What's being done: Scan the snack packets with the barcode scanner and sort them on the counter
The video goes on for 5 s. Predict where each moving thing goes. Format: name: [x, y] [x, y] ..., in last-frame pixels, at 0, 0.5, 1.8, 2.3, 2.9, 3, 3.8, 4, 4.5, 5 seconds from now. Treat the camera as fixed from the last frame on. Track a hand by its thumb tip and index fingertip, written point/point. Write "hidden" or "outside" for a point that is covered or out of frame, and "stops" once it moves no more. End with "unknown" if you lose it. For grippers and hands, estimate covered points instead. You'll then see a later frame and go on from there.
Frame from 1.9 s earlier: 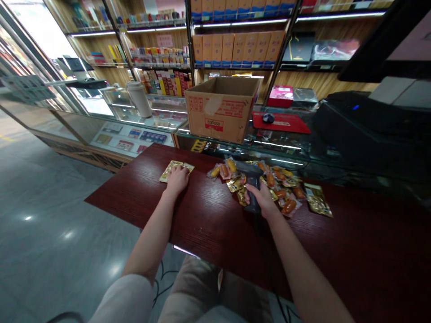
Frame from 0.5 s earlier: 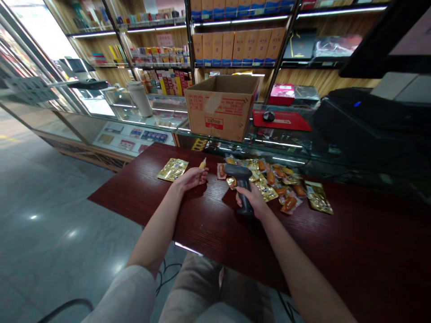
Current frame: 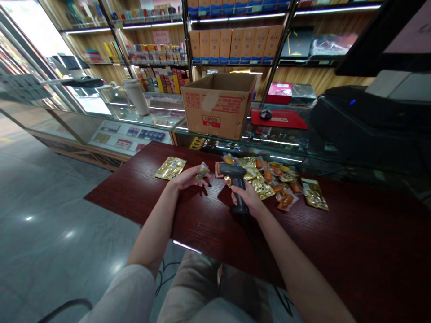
black barcode scanner: [236, 182] [235, 182] [256, 176] [248, 178] [242, 181] [243, 181] [266, 180] [266, 183] [270, 184] [258, 186]
small yellow snack in clear wrapper: [203, 171] [203, 172] [181, 167] stops
orange sausage snack in clear wrapper: [218, 169] [218, 169] [221, 168] [207, 171] [209, 171] [209, 170] [172, 167] stops
gold foil snack packet: [231, 178] [231, 178] [231, 178] [231, 178] [231, 178] [231, 178] [231, 178] [231, 178] [243, 174] [225, 169]
left hand: [205, 172]/[208, 171] [206, 173]/[210, 170] [225, 174]/[221, 166] [211, 170]/[209, 167] [210, 176]/[213, 168] [209, 173]/[211, 166] [187, 168]/[187, 162] [222, 179]/[221, 173] [220, 173]/[223, 172] [221, 169]/[216, 164]
right hand: [229, 186]/[231, 183] [228, 187]/[231, 185] [248, 178]/[249, 177] [240, 182]/[241, 181] [234, 185]/[236, 184] [236, 185]/[236, 183] [259, 184]/[258, 181] [258, 186]/[258, 183] [262, 185]/[262, 182] [251, 189]/[252, 187]

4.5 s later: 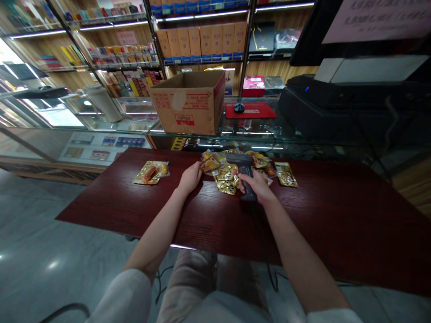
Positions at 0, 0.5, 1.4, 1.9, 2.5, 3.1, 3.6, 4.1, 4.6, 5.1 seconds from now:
black barcode scanner: [244, 171] [235, 176] [219, 171] [220, 170] [237, 169] [239, 168] [221, 170] [216, 174] [217, 174] [232, 169]
gold foil snack packet: [210, 165] [194, 163] [190, 167] [184, 157] [157, 173] stops
small yellow snack in clear wrapper: [208, 159] [208, 159] [208, 159] [208, 159] [208, 159] [207, 157] [190, 162] [185, 165] [186, 166] [163, 165]
left hand: [201, 169]/[204, 168] [200, 165]/[196, 161] [188, 159]/[194, 160] [185, 157]/[188, 154] [186, 160]/[181, 157] [209, 162]/[203, 155] [186, 156]/[193, 160] [187, 161]/[188, 160] [188, 163]/[190, 161] [163, 166]/[163, 164]
right hand: [237, 174]/[238, 172] [228, 179]/[230, 178] [212, 175]/[212, 171] [214, 174]/[213, 173] [230, 164]/[231, 165] [232, 164]/[231, 163] [215, 172]/[215, 173] [210, 176]/[211, 175] [210, 176]/[212, 175] [226, 166]/[227, 165]

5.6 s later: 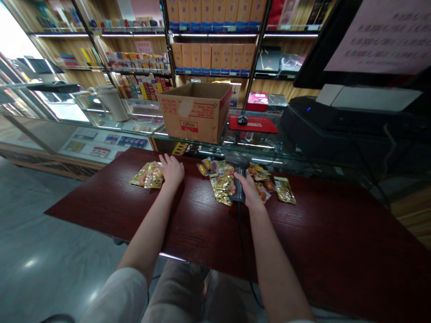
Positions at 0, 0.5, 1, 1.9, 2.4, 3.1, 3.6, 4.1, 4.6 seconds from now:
black barcode scanner: [238, 179] [237, 179] [219, 180] [205, 189] [223, 179] [228, 174] [228, 173] [216, 177] [213, 178]
small yellow snack in clear wrapper: [202, 169] [201, 166] [187, 173] [178, 170] [170, 164] [160, 184] stops
small yellow snack in clear wrapper: [207, 164] [207, 164] [207, 164] [207, 164] [207, 164] [207, 165] [201, 161] [185, 169] [188, 168]
left hand: [182, 164]/[174, 159] [204, 171]/[199, 165] [189, 167]/[191, 169] [180, 164]/[184, 163] [170, 168]/[171, 161] [212, 169]/[206, 163] [204, 167]/[204, 165] [187, 174]/[186, 166] [189, 175]/[192, 166]
right hand: [233, 172]/[231, 174] [232, 172]/[230, 174] [213, 180]/[213, 180] [199, 190]/[202, 190] [218, 174]/[217, 176] [224, 171]/[224, 171] [225, 170]/[225, 171] [210, 176]/[210, 175] [206, 179]/[209, 177]

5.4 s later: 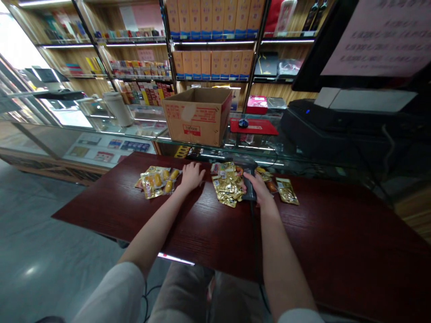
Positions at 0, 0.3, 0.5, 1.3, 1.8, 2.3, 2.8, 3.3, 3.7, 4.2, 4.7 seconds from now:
black barcode scanner: [248, 179] [248, 180] [247, 180] [222, 180] [211, 185] [221, 180] [242, 177] [239, 179] [223, 179] [216, 182] [226, 179]
small yellow snack in clear wrapper: hidden [218, 168] [218, 168] [187, 166] [182, 170] [177, 166] [176, 174] [176, 174] [176, 174] hidden hidden
small red snack packet: hidden hidden hidden hidden hidden hidden [213, 168] [208, 167] [194, 172] [193, 173] [184, 168]
left hand: [203, 170]/[200, 165] [224, 172]/[217, 167] [221, 175]/[216, 168] [192, 168]/[188, 166] [189, 165]/[186, 167] [178, 170]/[180, 161] [210, 167]/[202, 166] [211, 172]/[206, 169] [196, 177]/[192, 173] [196, 181]/[189, 174] [185, 173]/[183, 170]
right hand: [241, 173]/[240, 175] [241, 173]/[240, 174] [240, 172]/[241, 174] [215, 181]/[216, 182] [204, 186]/[208, 185] [215, 180]/[215, 181] [236, 172]/[237, 172] [233, 173]/[234, 174] [218, 178]/[216, 180] [209, 183]/[212, 183] [220, 178]/[220, 180]

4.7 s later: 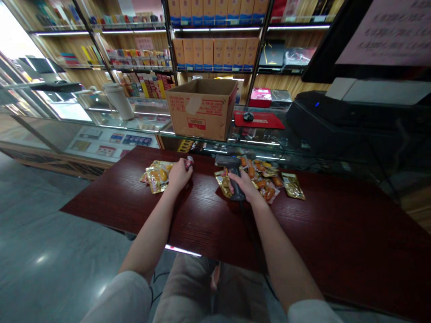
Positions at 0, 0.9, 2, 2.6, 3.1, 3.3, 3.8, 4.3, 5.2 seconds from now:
black barcode scanner: [233, 174] [257, 176] [231, 181] [228, 182] [244, 178] [242, 179] [240, 178] [242, 178] [227, 181]
gold foil snack packet: hidden hidden [189, 165] [187, 166] [177, 164] [172, 166] stops
gold foil snack packet: hidden hidden hidden hidden [225, 176] [225, 176] [224, 173] [214, 172] [195, 172]
right hand: [227, 173]/[226, 174] [252, 168]/[248, 170] [226, 182]/[227, 181] [222, 184]/[224, 183] [236, 175]/[237, 175] [234, 175]/[236, 175] [231, 174]/[234, 173] [232, 174]/[235, 173] [220, 182]/[216, 181]

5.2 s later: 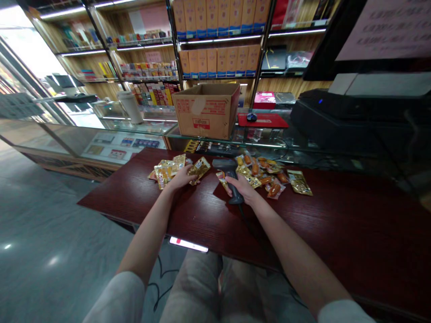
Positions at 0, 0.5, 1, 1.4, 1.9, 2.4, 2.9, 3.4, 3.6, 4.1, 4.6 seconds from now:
black barcode scanner: [230, 177] [235, 176] [256, 175] [260, 174] [260, 175] [240, 175] [241, 174] [257, 172] [262, 175] [267, 175] [250, 174]
gold foil snack packet: hidden hidden [227, 178] [227, 178] [223, 164] [206, 160] [207, 160] [203, 165] [199, 163] [196, 164] hidden
gold foil snack packet: hidden hidden hidden hidden hidden hidden hidden [235, 173] [235, 173] [235, 173] [219, 165]
left hand: [196, 176]/[197, 170] [196, 174]/[195, 165] [198, 170]/[196, 162] [225, 177]/[222, 167] [215, 166]/[211, 165] [204, 160]/[203, 152] [206, 160]/[206, 153] [204, 166]/[207, 157] [204, 171]/[205, 168] [232, 176]/[229, 165] [211, 162]/[209, 162]
right hand: [223, 177]/[220, 178] [227, 175]/[227, 176] [248, 167]/[248, 168] [253, 166]/[251, 167] [253, 166]/[252, 167] [232, 174]/[232, 175] [232, 173]/[234, 174] [248, 167]/[249, 169] [253, 167]/[254, 168] [259, 166]/[261, 167] [242, 170]/[245, 169]

